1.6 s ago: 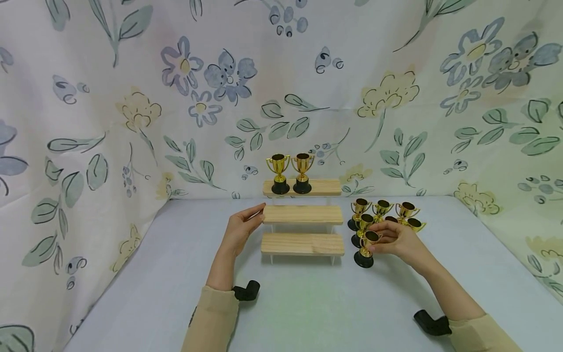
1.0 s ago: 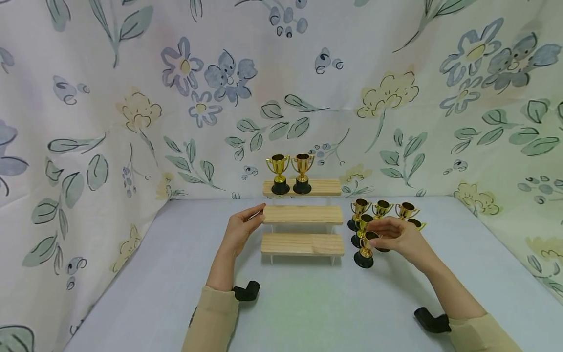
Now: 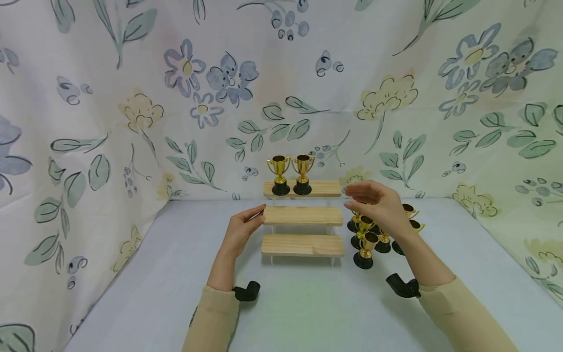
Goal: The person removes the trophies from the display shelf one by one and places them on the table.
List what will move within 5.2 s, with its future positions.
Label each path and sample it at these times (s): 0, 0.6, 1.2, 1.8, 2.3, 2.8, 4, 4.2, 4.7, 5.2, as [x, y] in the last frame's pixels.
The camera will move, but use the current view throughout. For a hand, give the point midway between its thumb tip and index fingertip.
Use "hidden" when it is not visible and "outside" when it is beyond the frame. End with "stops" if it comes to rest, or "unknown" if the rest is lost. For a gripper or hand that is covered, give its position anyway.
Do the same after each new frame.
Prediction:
small gold trophy with black base: [303, 174] [303, 174] [303, 175] [302, 175] [305, 174] [317, 173] [370, 192] [379, 199] [394, 211] [405, 220]
right hand: [348, 196] [322, 167] [304, 162] [303, 160] [306, 160] [319, 157] [377, 178] [387, 186] [401, 198] [415, 208]

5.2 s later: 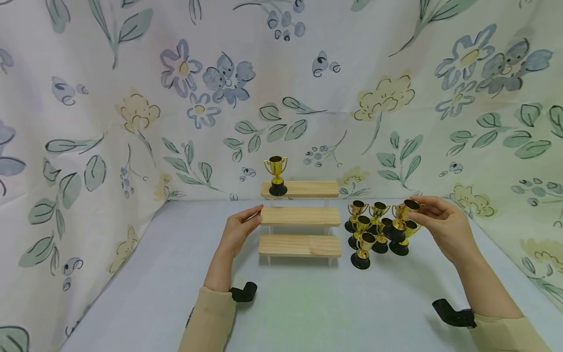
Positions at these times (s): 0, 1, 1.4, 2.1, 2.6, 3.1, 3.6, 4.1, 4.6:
small gold trophy with black base: [402, 220] [397, 242] [396, 249] [392, 252] stops
right hand: [412, 208] [401, 232] [398, 237] [396, 243] [395, 243] [395, 242] [395, 231] [385, 208] [357, 188]

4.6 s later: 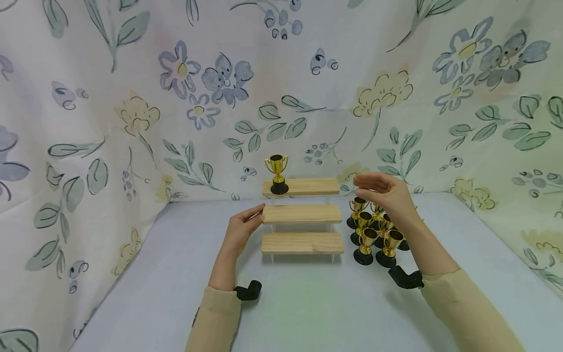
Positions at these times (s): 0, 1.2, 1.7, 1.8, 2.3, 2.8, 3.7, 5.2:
small gold trophy with black base: [278, 174] [278, 174] [277, 174] [277, 175] [279, 171] [289, 172] [318, 183] [392, 201]
right hand: [357, 184] [277, 158] [273, 160] [273, 160] [276, 157] [287, 156] [319, 167] [399, 187]

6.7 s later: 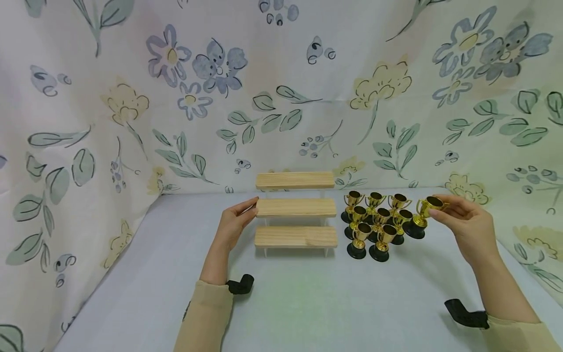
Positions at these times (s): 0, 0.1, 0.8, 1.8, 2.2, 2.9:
small gold trophy with black base: [423, 217] [423, 220] [413, 235] [407, 244] stops
right hand: [433, 205] [431, 209] [420, 226] [414, 235] stops

